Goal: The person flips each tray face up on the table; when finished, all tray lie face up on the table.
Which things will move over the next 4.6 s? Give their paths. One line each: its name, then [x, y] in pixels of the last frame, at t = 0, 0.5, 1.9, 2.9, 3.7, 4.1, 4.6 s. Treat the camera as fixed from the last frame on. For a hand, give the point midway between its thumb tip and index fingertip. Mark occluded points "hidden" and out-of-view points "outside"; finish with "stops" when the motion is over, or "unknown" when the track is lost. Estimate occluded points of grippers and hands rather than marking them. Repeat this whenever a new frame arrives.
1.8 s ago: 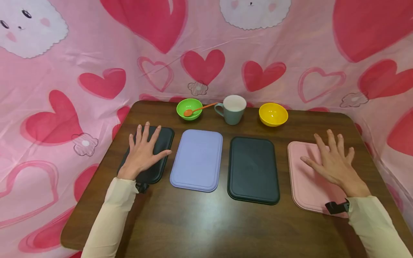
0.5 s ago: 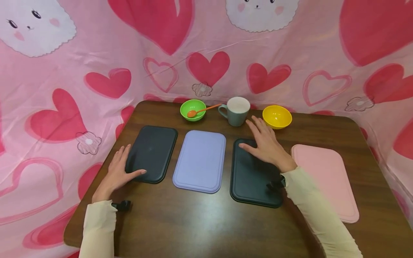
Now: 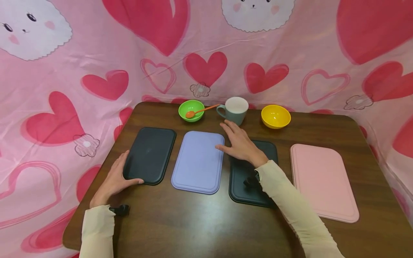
left hand: [132, 166] [132, 168] [132, 169] [128, 173] stops

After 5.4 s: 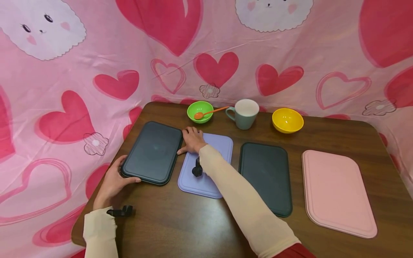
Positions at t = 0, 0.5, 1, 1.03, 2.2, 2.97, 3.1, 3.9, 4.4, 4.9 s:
black tray: [153, 153] [152, 152] [152, 150] [152, 150] [153, 148] [156, 149] [157, 148] [162, 152] [166, 155] [172, 158]
left hand: [130, 167] [129, 166] [129, 164] [129, 163] [134, 162] [140, 163] [142, 163] [151, 164] [160, 167] [168, 169]
right hand: [178, 142] [178, 141] [175, 139] [175, 139] [168, 132] [159, 128] [158, 127] [160, 124] [165, 124] [173, 126]

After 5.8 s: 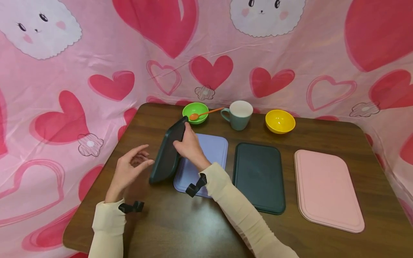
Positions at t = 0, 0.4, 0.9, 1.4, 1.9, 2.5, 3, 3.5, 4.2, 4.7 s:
black tray: [168, 151] [169, 151] [169, 153] [167, 154] [164, 156] [158, 155] [155, 157] [152, 156] stops
left hand: [149, 155] [139, 150] [147, 153] [144, 154] [141, 153] [133, 150] [130, 148] stops
right hand: [180, 130] [183, 131] [184, 133] [183, 135] [182, 140] [177, 143] [173, 147] [169, 148] [164, 150] [164, 150]

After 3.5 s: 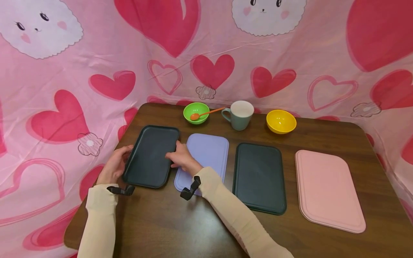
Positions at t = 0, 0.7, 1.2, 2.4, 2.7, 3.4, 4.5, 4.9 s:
left hand: [128, 148] [130, 146] [130, 146] [134, 144] [141, 147] [160, 162] [178, 182] [180, 184]
right hand: [170, 148] [164, 150] [165, 149] [172, 147] [178, 145] [201, 138] [225, 134] [224, 137]

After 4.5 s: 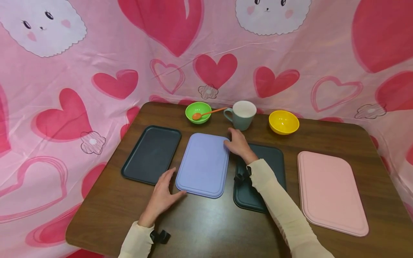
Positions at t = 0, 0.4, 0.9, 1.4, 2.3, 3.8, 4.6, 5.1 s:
lavender tray: [203, 164] [203, 164] [203, 164] [203, 164] [201, 163] [199, 158] [205, 158] [210, 158]
left hand: [179, 182] [182, 184] [184, 183] [184, 184] [184, 183] [182, 176] [192, 177] [201, 179]
right hand: [227, 134] [226, 137] [223, 139] [218, 140] [216, 141] [215, 138] [222, 134] [224, 130]

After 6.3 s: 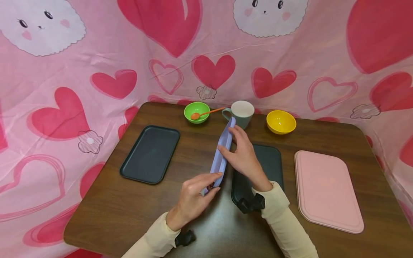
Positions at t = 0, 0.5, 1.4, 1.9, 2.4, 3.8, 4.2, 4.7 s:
lavender tray: [221, 156] [220, 157] [220, 160] [219, 161] [218, 162] [203, 162] stops
left hand: [221, 184] [230, 189] [202, 165] [199, 163] [195, 161] [181, 157] stops
right hand: [224, 137] [234, 143] [239, 145] [240, 146] [241, 149] [226, 154] stops

